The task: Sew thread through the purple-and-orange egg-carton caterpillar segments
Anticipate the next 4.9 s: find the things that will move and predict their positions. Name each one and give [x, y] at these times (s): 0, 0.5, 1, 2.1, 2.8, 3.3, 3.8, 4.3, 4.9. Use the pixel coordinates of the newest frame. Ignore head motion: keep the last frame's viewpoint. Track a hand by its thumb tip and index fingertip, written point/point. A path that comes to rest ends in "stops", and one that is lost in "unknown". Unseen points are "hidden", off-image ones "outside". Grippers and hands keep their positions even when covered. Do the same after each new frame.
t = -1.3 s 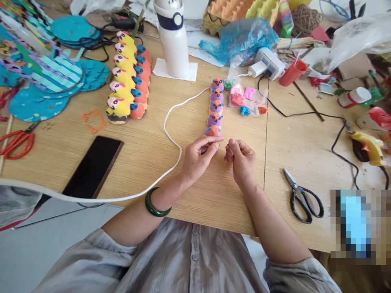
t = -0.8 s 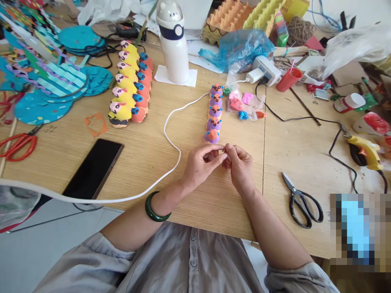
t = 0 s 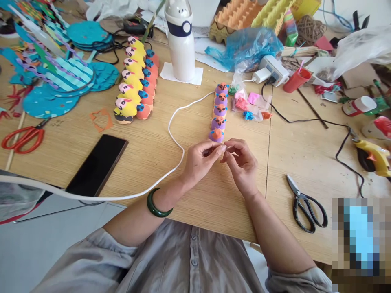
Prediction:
thin needle with thread: [229, 147] [225, 146] [224, 146] [227, 139] [225, 142] stops
left hand: [227, 147]/[226, 151] [225, 142]/[220, 159] [227, 143]/[222, 156] [222, 140]/[227, 139] [224, 142]/[225, 146] [223, 140]/[220, 152] [224, 142]/[224, 148] stops
right hand: [224, 151]/[224, 144] [228, 147]/[226, 147] [226, 146]/[223, 146] [230, 141]/[227, 142] [229, 146]/[227, 138] [228, 144]/[227, 143] [228, 144]/[226, 142] [226, 147]/[223, 142] [225, 148]/[223, 145]

